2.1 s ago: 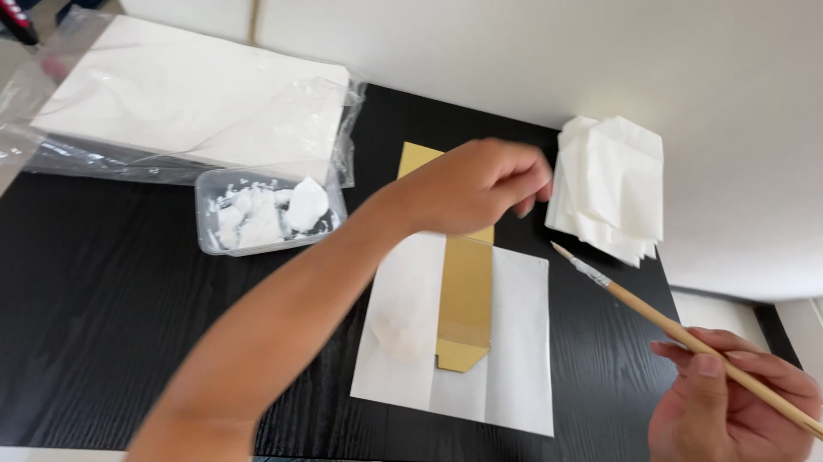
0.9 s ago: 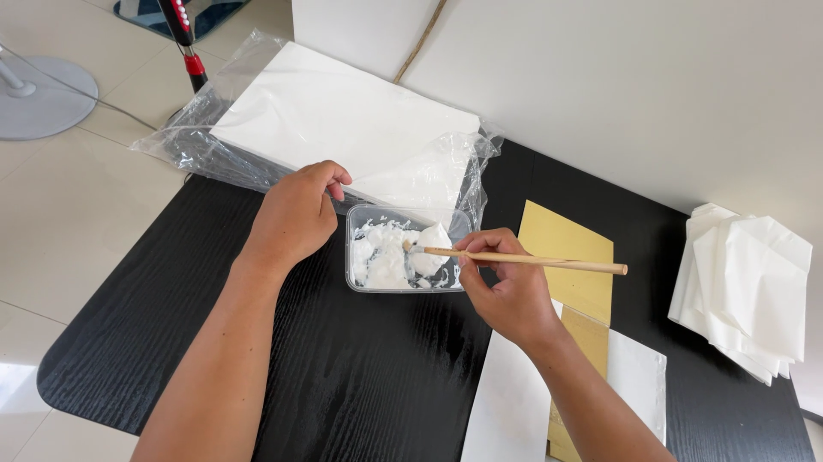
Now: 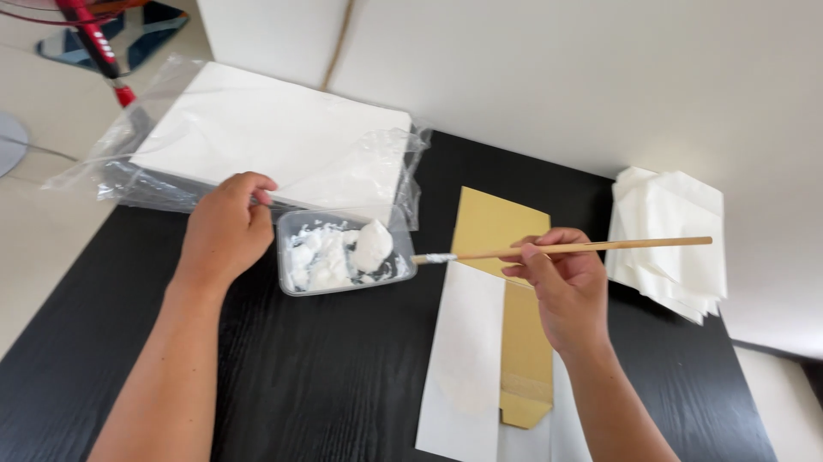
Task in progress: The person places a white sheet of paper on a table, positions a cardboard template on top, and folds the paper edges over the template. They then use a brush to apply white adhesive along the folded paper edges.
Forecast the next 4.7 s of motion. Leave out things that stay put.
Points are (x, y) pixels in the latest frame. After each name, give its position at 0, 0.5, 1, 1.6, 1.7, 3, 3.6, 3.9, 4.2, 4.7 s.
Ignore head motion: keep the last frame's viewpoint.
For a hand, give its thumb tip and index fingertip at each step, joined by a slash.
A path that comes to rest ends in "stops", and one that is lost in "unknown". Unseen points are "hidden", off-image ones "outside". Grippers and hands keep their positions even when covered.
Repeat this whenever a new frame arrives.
wooden-handled paintbrush: (563, 248) (454, 238) (446, 222) (441, 220) (452, 211) (618, 314) outside outside outside outside
left hand: (255, 207)/(272, 192) (264, 195)/(271, 210) (263, 191)/(263, 226) (261, 189)/(263, 224) (261, 189)/(264, 223) (356, 234)/(375, 238) (600, 311)/(567, 302) (585, 318)/(577, 322) (580, 311)/(575, 319) (581, 310)/(576, 319)
right hand: (531, 247)/(546, 244) (407, 247)/(417, 239) (400, 237)/(408, 229) (396, 235)/(406, 229) (405, 228)/(417, 222) (627, 310)/(634, 311) outside outside outside outside

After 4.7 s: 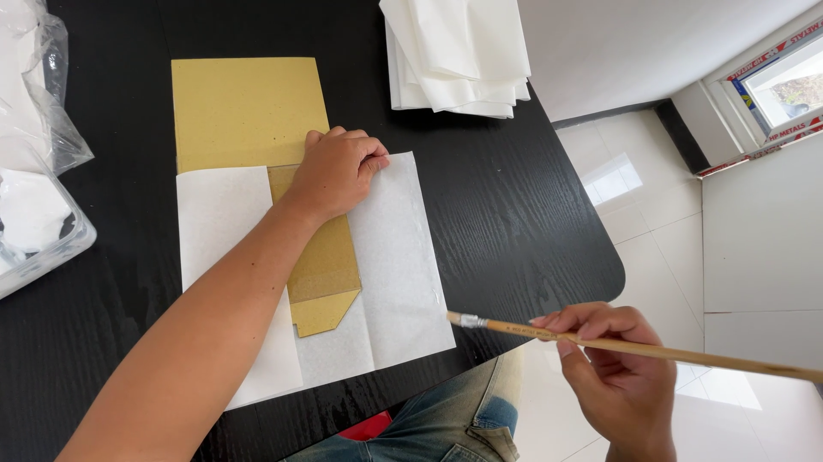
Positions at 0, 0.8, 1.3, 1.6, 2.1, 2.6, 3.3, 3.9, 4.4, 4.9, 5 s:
wooden-handled paintbrush: (640, 349) (631, 379) (628, 437) (630, 423) (602, 414) (623, 433) (623, 430) (635, 435) (639, 436) (634, 422) (646, 422)
right hand: (561, 341)/(579, 342) (530, 347)/(534, 343) (533, 405)/(542, 409) (560, 384)/(576, 379) (538, 378)/(535, 370) (537, 391)/(530, 391) (556, 393)/(547, 390) (556, 396)/(541, 394) (533, 389)/(534, 394) (523, 369)/(519, 371) (535, 375)/(532, 376)

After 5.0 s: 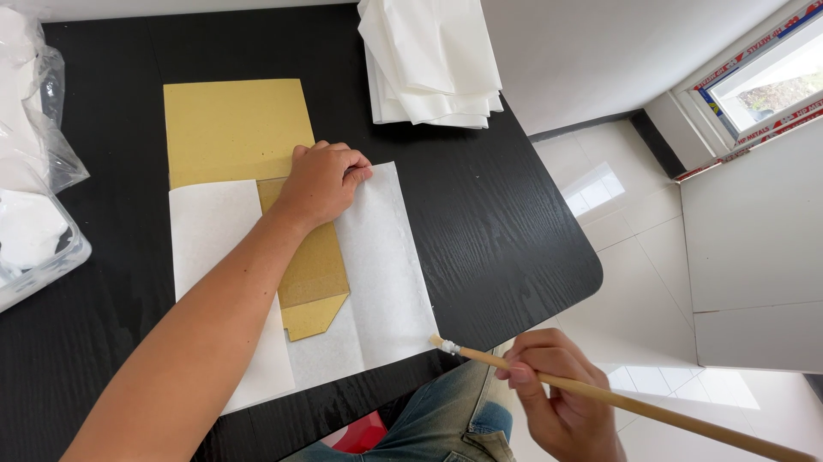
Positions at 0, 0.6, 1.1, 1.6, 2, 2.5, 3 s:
wooden-handled paintbrush: (620, 402) (597, 383) (522, 274) (570, 317) (533, 279) (612, 280) (431, 157)
left hand: (366, 169)/(370, 176) (367, 169)/(370, 174) (370, 169)/(367, 171) (369, 169)/(371, 175) (369, 168)/(372, 174) (369, 166)/(373, 173) outside
right hand: (517, 365)/(514, 367) (501, 351)/(495, 356) (460, 243)/(455, 251) (495, 288)/(491, 290) (470, 262)/(466, 264) (530, 263)/(531, 253) (409, 145)/(473, 111)

